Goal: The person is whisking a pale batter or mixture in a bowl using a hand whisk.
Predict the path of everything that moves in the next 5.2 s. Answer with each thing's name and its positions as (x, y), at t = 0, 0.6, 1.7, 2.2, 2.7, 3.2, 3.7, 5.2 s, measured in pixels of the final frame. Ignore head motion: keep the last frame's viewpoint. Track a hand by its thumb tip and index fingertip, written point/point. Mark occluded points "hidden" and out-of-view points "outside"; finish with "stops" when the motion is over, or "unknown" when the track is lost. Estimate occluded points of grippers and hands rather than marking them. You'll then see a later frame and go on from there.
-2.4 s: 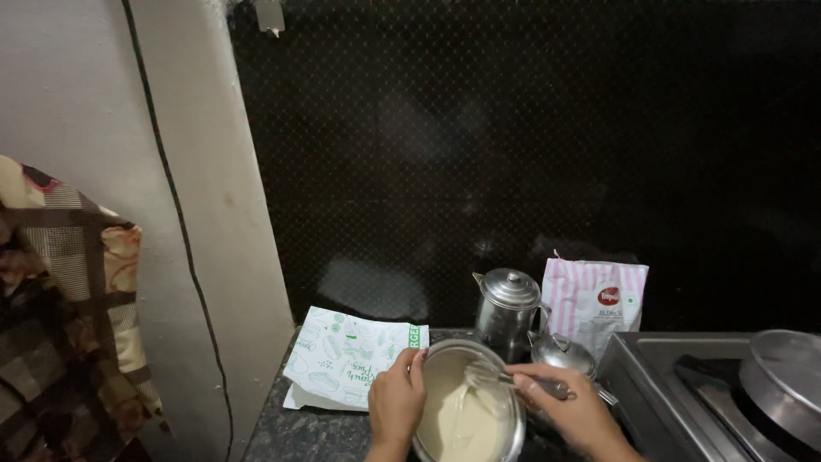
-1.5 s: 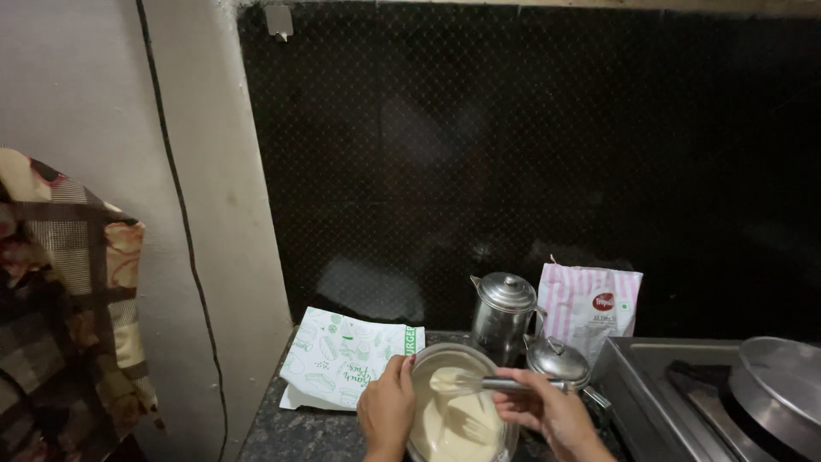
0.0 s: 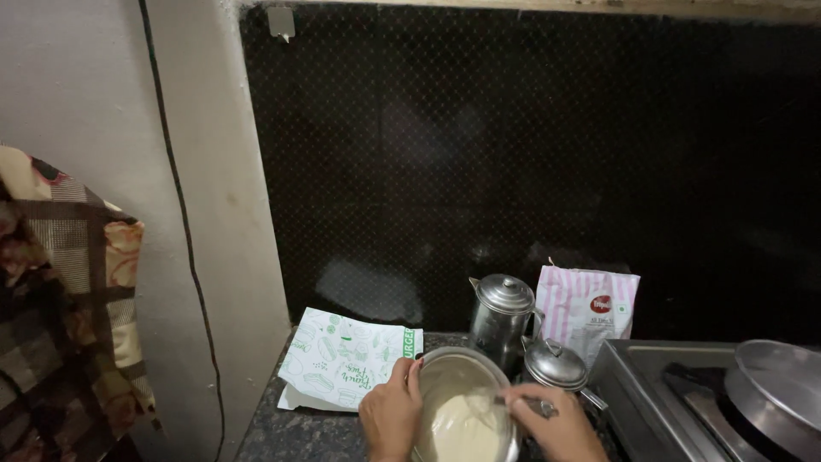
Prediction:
steel bowl of batter: (462, 411) (463, 416) (465, 421) (461, 421) (462, 424) stops
metal hand whisk: (508, 402) (490, 387) (505, 376) (470, 415) (462, 417) (472, 428) (507, 417) (462, 411)
left hand: (416, 364)/(410, 369) (409, 377)/(407, 380) (405, 385)/(402, 391) (405, 387)/(402, 393) (408, 388)/(402, 392) (409, 386)/(403, 396) (411, 386)/(406, 392) (416, 387)/(410, 395)
right hand: (514, 401)/(503, 392) (517, 374)/(495, 379) (523, 361)/(509, 365) (463, 411)/(461, 399) (451, 411)/(445, 414) (458, 435)/(473, 436) (489, 423)/(509, 421) (453, 399)/(452, 418)

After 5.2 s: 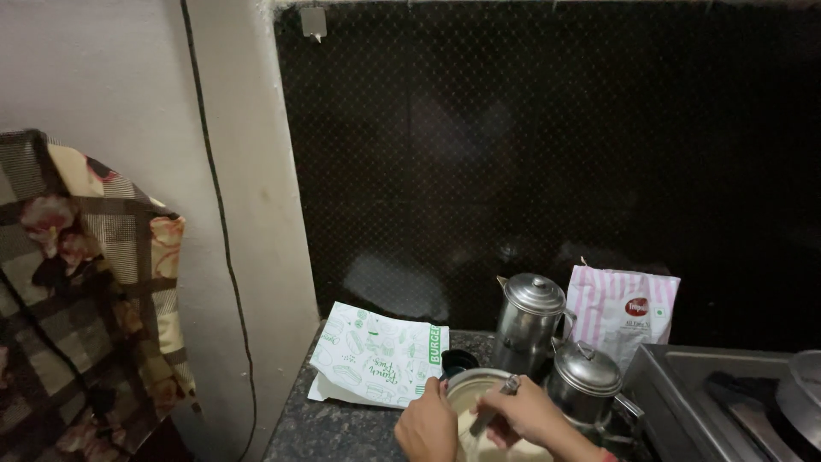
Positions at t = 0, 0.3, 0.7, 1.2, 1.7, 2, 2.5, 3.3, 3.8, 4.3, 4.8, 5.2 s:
steel bowl of batter: (490, 426) (491, 422) (490, 425) (486, 425) (485, 427) (494, 429) (506, 431) (589, 430) stops
metal hand whisk: (490, 409) (523, 397) (489, 400) (514, 424) (498, 418) (532, 411) stops
left hand: (444, 383)/(437, 390) (441, 380)/(435, 389) (442, 382)/(435, 390) (437, 386)/(436, 385) (456, 400)/(445, 346) (469, 378)/(449, 360) (472, 380)/(456, 360) (445, 361)/(428, 365) (477, 325)/(454, 295) (471, 372)/(467, 362) (474, 377)/(467, 371) (473, 373)/(464, 355)
right hand: (481, 396)/(480, 416) (514, 389)/(528, 402) (490, 384)/(482, 391) (516, 386)/(511, 407) (507, 381)/(510, 369) (508, 383)/(511, 371) (511, 382)/(515, 372) (513, 362)/(523, 366) (525, 328)/(529, 303) (532, 422)/(517, 411) (543, 396)/(539, 406) (542, 355)/(531, 329)

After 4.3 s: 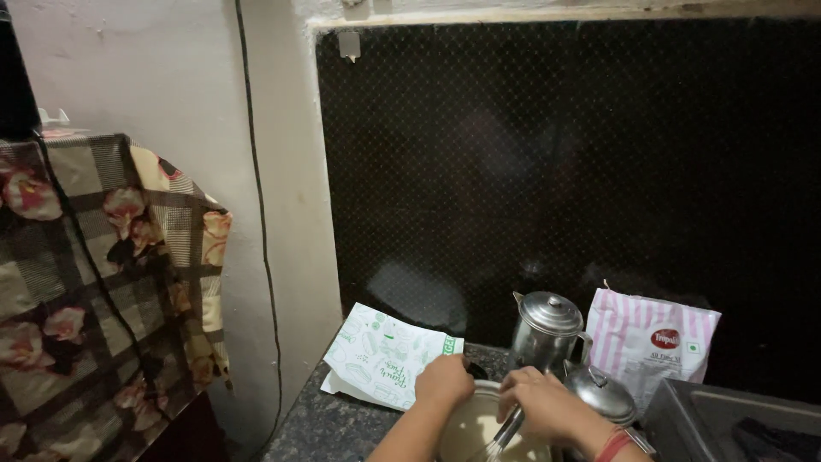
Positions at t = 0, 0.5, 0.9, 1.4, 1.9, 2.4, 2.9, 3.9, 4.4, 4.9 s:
tall steel oil can with spout: (544, 336) (544, 336) (544, 336) (544, 336) (544, 336) (544, 336) (544, 336) (540, 361) (521, 355) (512, 360)
small black measuring cup: (476, 372) (476, 372) (476, 372) (476, 372) (476, 372) (478, 387) (477, 340) (467, 343) (450, 336) (443, 343)
left hand: (465, 380)/(465, 370) (469, 386)/(464, 379) (467, 381)/(463, 363) (460, 364)/(455, 331) (453, 381)/(450, 374) (456, 381)/(451, 378) (456, 336)/(454, 324) (451, 350)/(448, 329) (434, 342)/(431, 326) (428, 350)/(426, 334)
right hand: (519, 437)/(505, 424) (534, 413)/(529, 423) (534, 370)/(527, 343) (519, 340)/(530, 290) (534, 352)/(527, 302) (534, 362)/(524, 307) (556, 366)/(539, 297) (569, 319)/(585, 343) (531, 304)/(540, 329) (504, 306)/(522, 329)

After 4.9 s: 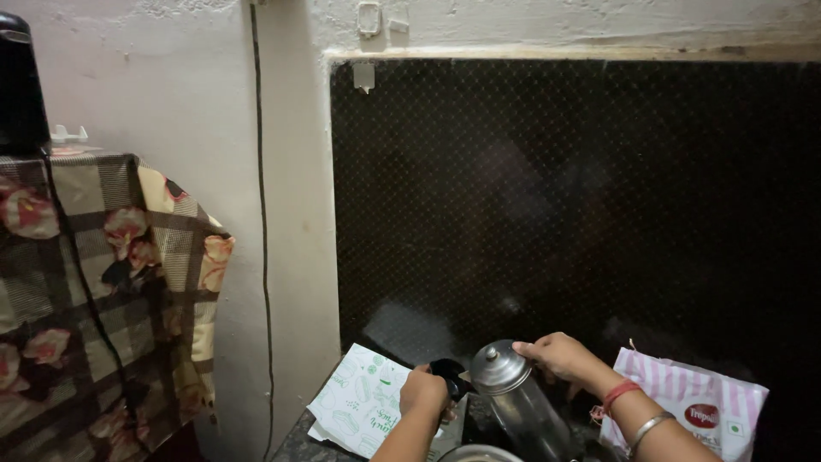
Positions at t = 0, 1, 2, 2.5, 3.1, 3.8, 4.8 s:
tall steel oil can with spout: (521, 403) (509, 405) (506, 407) (504, 408) (512, 402) (539, 390) (520, 375)
small black measuring cup: (448, 377) (435, 383) (432, 385) (430, 386) (441, 384) (452, 380) (452, 391)
left hand: (432, 384)/(431, 367) (420, 395)/(419, 375) (417, 397)/(422, 379) (415, 402)/(419, 378) (424, 389)/(424, 371) (427, 381)/(428, 363) (426, 397)/(432, 369)
right hand: (515, 343)/(532, 370) (489, 344)/(516, 369) (483, 347)/(511, 369) (481, 349)/(508, 370) (500, 344)/(525, 368) (555, 341)/(571, 378) (514, 375)/(516, 369)

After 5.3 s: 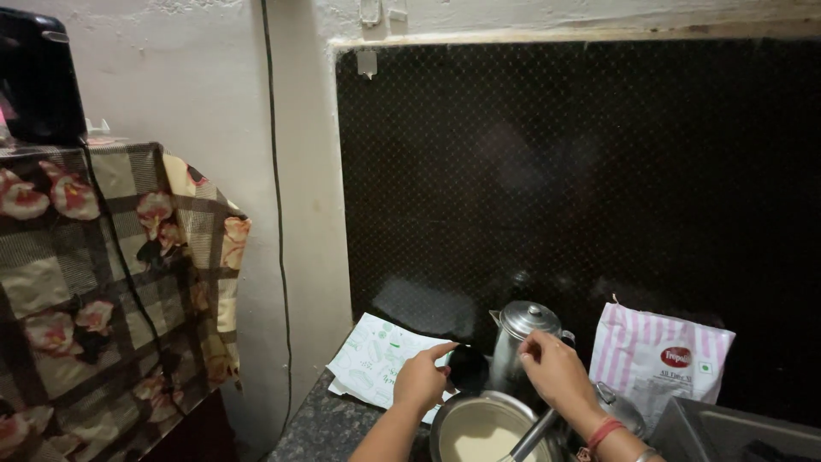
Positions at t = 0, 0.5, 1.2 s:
right hand: (524, 354)/(527, 350) (523, 358)/(527, 359) (516, 374)/(516, 370)

